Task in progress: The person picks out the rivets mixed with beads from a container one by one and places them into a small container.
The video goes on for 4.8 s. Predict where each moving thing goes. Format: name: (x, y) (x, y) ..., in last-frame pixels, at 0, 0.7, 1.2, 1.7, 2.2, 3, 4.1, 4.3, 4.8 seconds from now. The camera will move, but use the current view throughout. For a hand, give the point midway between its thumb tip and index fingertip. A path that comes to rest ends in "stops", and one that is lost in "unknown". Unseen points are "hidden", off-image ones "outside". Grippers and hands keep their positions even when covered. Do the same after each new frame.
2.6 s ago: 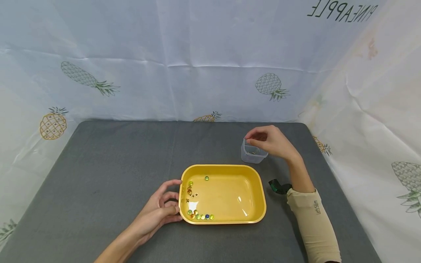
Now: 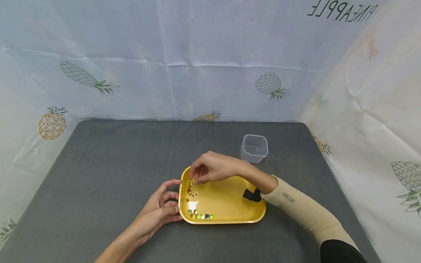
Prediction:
small metal rivet: (192, 195) (192, 195) hidden hidden hidden hidden (192, 187) (194, 183) (199, 177)
right hand: (192, 184) (188, 195) (189, 199) (189, 198) (191, 199) (191, 197) (192, 189) (193, 186) (198, 179)

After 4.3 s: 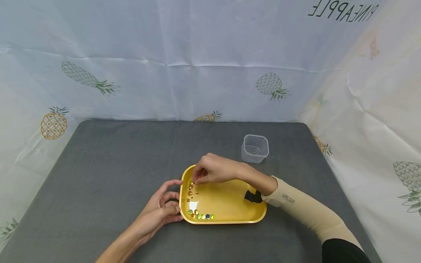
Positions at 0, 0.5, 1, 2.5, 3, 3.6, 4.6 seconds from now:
small metal rivet: (195, 183) (199, 177) (204, 171) (220, 157) (227, 152) (235, 146) (246, 141)
right hand: (194, 186) (199, 179) (204, 173) (222, 159) (229, 154) (237, 148) (249, 142)

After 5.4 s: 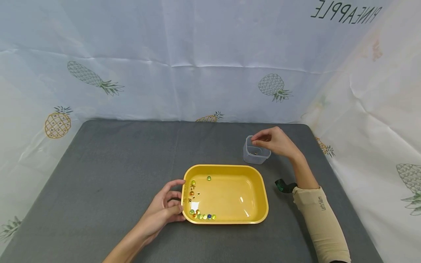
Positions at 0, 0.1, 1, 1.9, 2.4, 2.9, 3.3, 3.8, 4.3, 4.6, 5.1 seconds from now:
right hand: (254, 143) (254, 143) (254, 144) (254, 144) (254, 144) (254, 143) (253, 142) (250, 142) (247, 142) (243, 143) (232, 147)

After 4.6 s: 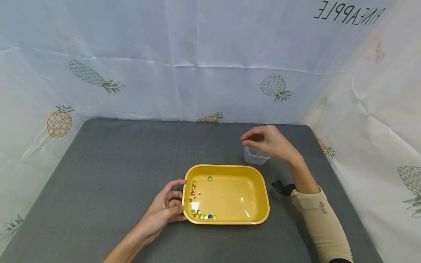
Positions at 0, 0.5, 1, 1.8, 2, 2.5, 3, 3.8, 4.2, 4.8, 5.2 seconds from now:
right hand: (244, 143) (234, 148) (220, 154) (200, 172) (197, 177) (195, 187) (195, 197) (197, 198) stops

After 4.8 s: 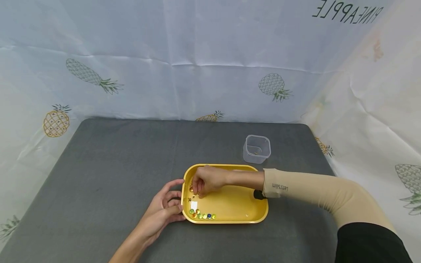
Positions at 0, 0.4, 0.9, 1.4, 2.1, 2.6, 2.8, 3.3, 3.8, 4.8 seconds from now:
small gold rivet: (197, 194) (197, 195) (196, 192) (199, 180) (217, 163) (230, 150) (233, 148) (242, 143) (246, 142) (254, 139)
right hand: (197, 198) (198, 198) (196, 194) (199, 182) (219, 166) (232, 154) (236, 151) (245, 146) (249, 144) (257, 141)

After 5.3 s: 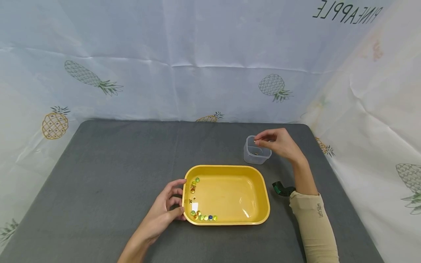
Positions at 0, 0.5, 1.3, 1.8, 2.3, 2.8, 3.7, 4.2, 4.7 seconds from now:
small gold rivet: (255, 142) (255, 142) (255, 143) (255, 153) (255, 153) (255, 153) (255, 153) hidden hidden
right hand: (257, 143) (258, 143) (257, 144) (258, 144) (257, 143) (257, 143) (250, 143) (237, 148) (220, 159)

